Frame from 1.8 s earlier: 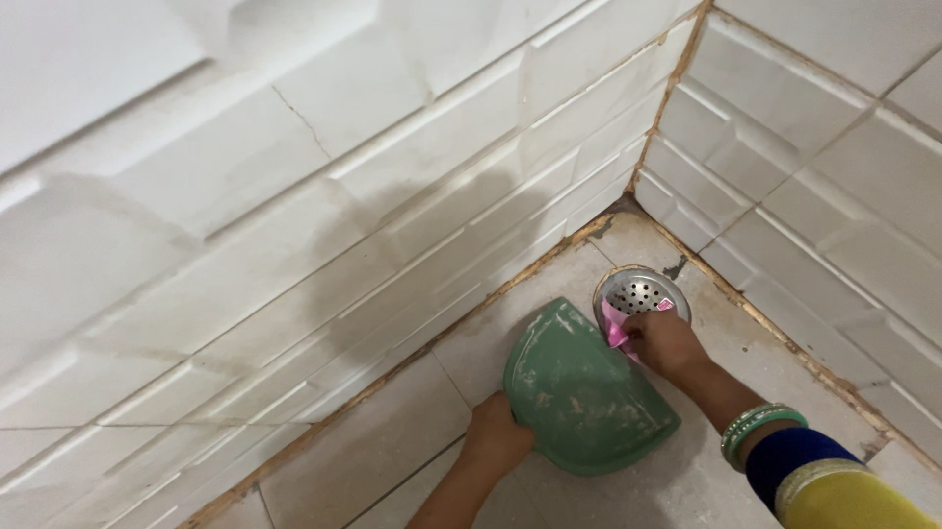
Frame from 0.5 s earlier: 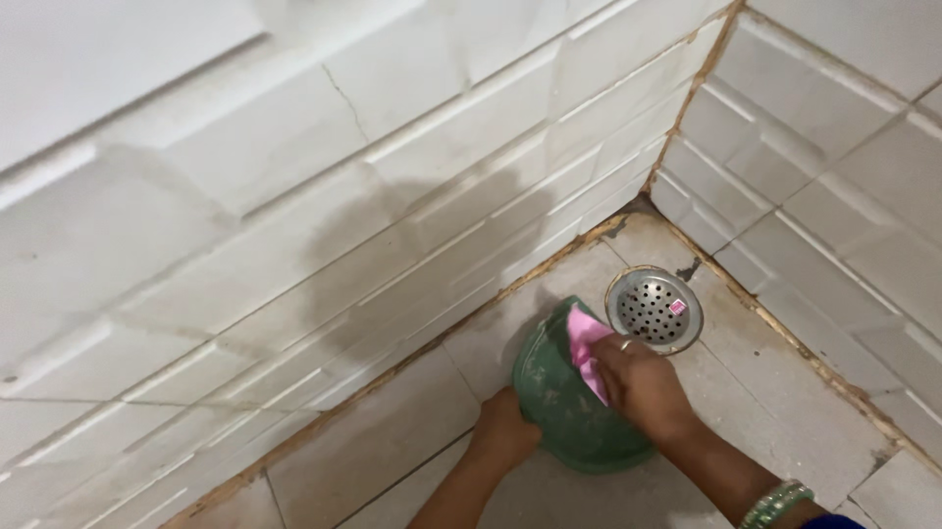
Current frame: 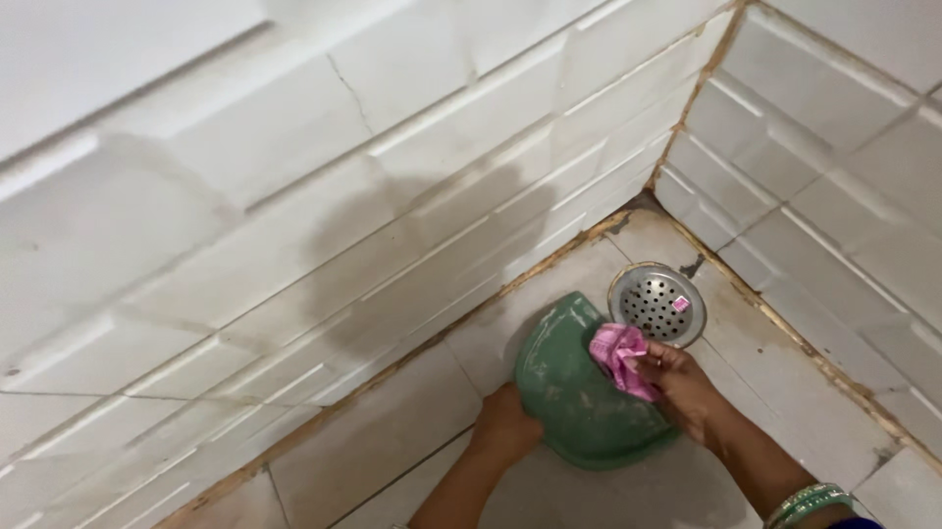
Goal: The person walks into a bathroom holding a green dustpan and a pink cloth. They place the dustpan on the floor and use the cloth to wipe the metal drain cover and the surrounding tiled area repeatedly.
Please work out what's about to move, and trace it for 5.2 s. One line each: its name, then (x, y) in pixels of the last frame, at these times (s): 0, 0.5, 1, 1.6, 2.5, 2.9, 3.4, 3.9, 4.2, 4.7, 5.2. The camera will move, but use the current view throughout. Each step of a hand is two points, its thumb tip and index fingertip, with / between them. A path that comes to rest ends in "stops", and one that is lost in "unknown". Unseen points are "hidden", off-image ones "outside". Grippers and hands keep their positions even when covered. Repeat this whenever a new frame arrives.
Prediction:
pink cloth: (623, 359) (651, 320) (630, 335) (657, 312) (705, 303) (711, 297) (722, 277) (680, 275) (658, 285) (680, 275) (647, 322)
right hand: (636, 359)/(627, 347) (658, 335)/(654, 319) (635, 348)/(636, 331) (660, 328)/(651, 317) (720, 324)/(718, 297) (720, 314)/(726, 298) (735, 289)/(738, 273) (694, 285)/(692, 273) (675, 290)/(663, 278) (692, 281)/(683, 268) (652, 313)/(640, 313)

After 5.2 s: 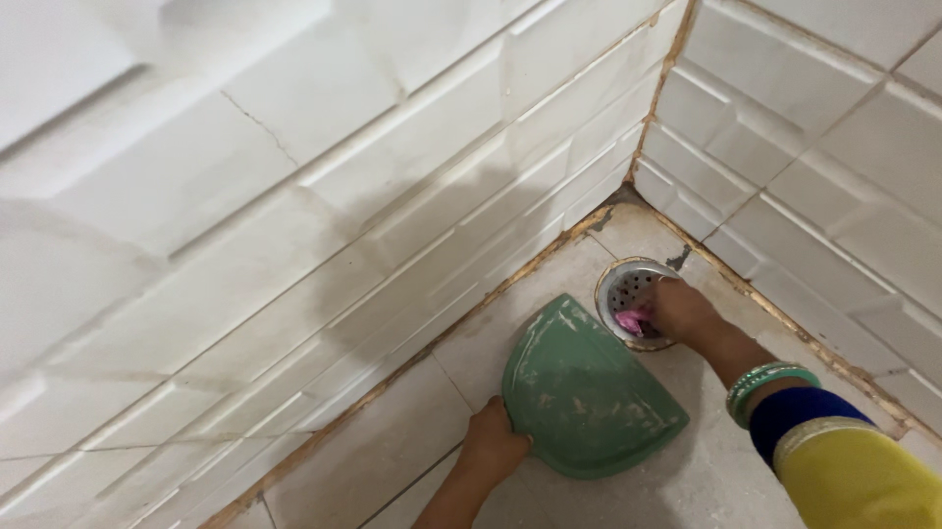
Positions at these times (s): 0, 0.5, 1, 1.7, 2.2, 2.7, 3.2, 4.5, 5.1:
green dustpan: (586, 394) (587, 394) (586, 397) (586, 398) (591, 412) (598, 423) (596, 423) (586, 406) (558, 405)
pink cloth: (634, 320) (638, 320) (623, 313) (616, 311) (622, 313) (623, 316) (611, 326) (659, 284) (659, 304)
small pink wrapper scrap: (629, 312) (629, 312) (629, 312) (629, 312) (607, 369) (616, 381) (615, 382) (613, 360) (593, 358)
left hand: (527, 436)/(509, 411) (528, 436)/(513, 411) (530, 440)/(524, 422) (529, 439)/(525, 420) (534, 449)/(530, 427) (537, 454)/(536, 421) (539, 457)/(538, 437) (518, 431)/(513, 407) (490, 433)/(480, 398)
right hand: (639, 311)/(627, 311) (644, 316)/(636, 310) (633, 325)/(625, 305) (638, 320)/(629, 303) (642, 327)/(634, 310) (635, 324)/(620, 305) (622, 329)/(610, 318) (670, 291)/(663, 275) (664, 314)/(663, 299)

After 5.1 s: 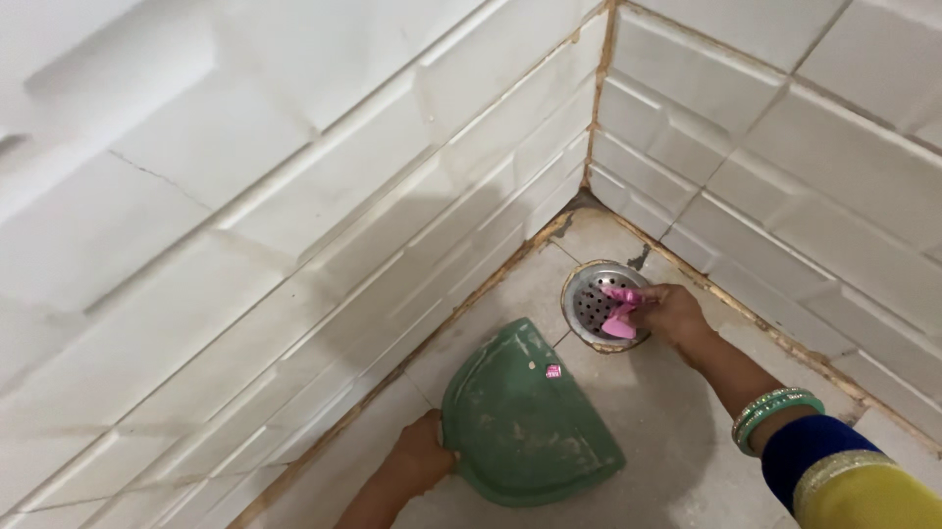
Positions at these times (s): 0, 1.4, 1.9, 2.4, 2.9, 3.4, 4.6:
green dustpan: (525, 419) (553, 401) stops
pink cloth: (621, 309) (595, 290) (602, 288) (600, 327) (590, 309) (605, 293) (610, 281)
small pink wrapper scrap: (553, 370) (579, 353) stops
left hand: (458, 454)/(449, 419) (490, 435)/(481, 407) stops
right hand: (626, 319)/(625, 303) (604, 289)/(590, 287) (608, 295)/(598, 288) (609, 324)/(598, 321) (593, 316)/(594, 296) (606, 305)/(599, 285) (610, 293)/(609, 275)

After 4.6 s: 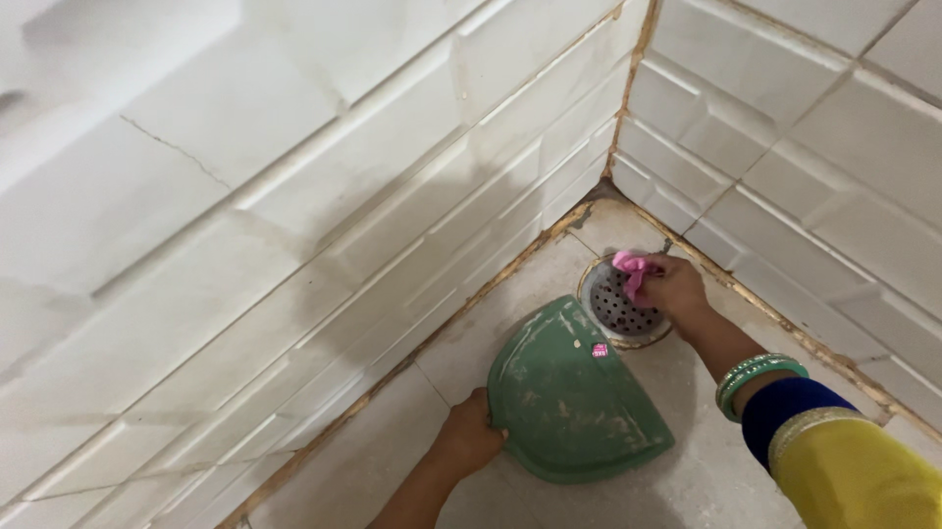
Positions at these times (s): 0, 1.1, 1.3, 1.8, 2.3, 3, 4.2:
pink cloth: (633, 273) (620, 321) (647, 276) (621, 306) (622, 305) (610, 304) (632, 282)
right hand: (632, 286)/(631, 267) (635, 319)/(612, 314) (657, 282)/(647, 266) (633, 313)/(621, 296) (635, 316)/(625, 303) (614, 310)/(602, 293) (618, 287)/(618, 281)

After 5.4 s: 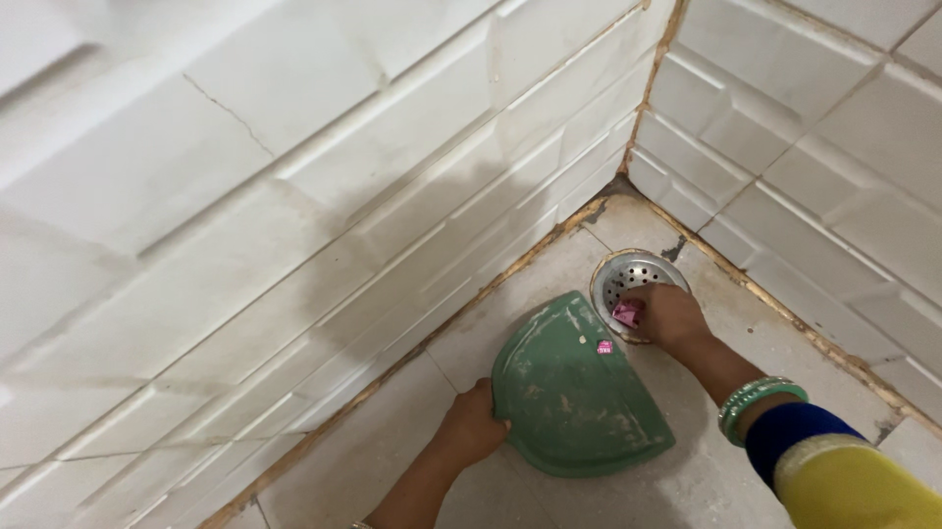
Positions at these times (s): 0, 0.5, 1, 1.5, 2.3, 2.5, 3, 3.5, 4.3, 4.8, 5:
pink cloth: (626, 313) (627, 320) (637, 278) (636, 286) (641, 312) (628, 290) (639, 321) (617, 314) (624, 309) stops
right hand: (633, 325)/(624, 302) (635, 333)/(623, 309) (645, 281)/(650, 271) (651, 285)/(642, 274) (646, 309)/(638, 307) (639, 296)/(628, 281) (644, 323)/(643, 318) (633, 319)/(626, 314) (628, 326)/(616, 307) (626, 314)/(625, 308) (621, 312)/(625, 304)

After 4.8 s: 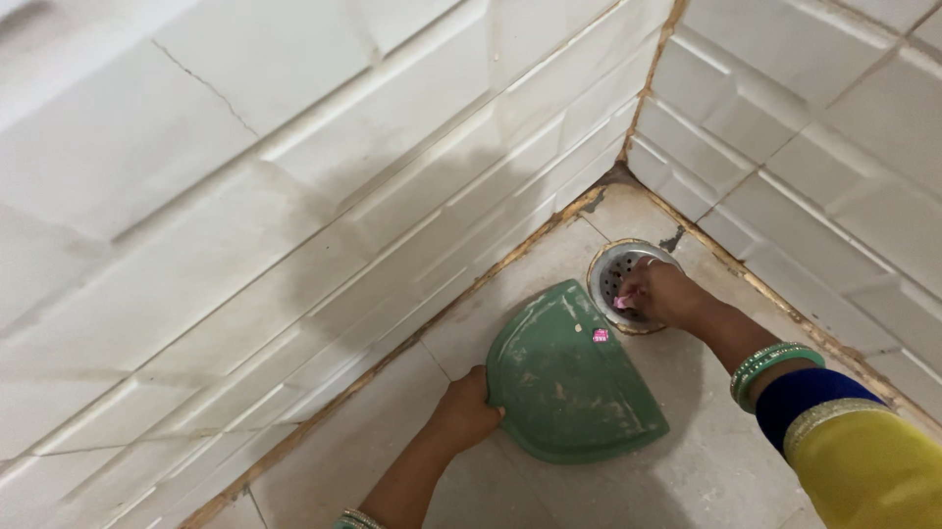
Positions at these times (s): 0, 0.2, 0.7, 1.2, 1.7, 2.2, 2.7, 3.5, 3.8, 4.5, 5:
pink cloth: (626, 298) (624, 297) (622, 298) (625, 284) (626, 294) (615, 301) (613, 301) (638, 292) (637, 306) (638, 292) (630, 278)
right hand: (623, 305)/(622, 298) (618, 302)/(622, 295) (616, 304)/(623, 298) (622, 289)/(634, 285) (618, 298)/(628, 293) (615, 302)/(628, 291) (615, 306)/(616, 302) (631, 292)/(641, 287) (635, 309)/(640, 304) (634, 293)/(646, 290) (628, 276)/(634, 274)

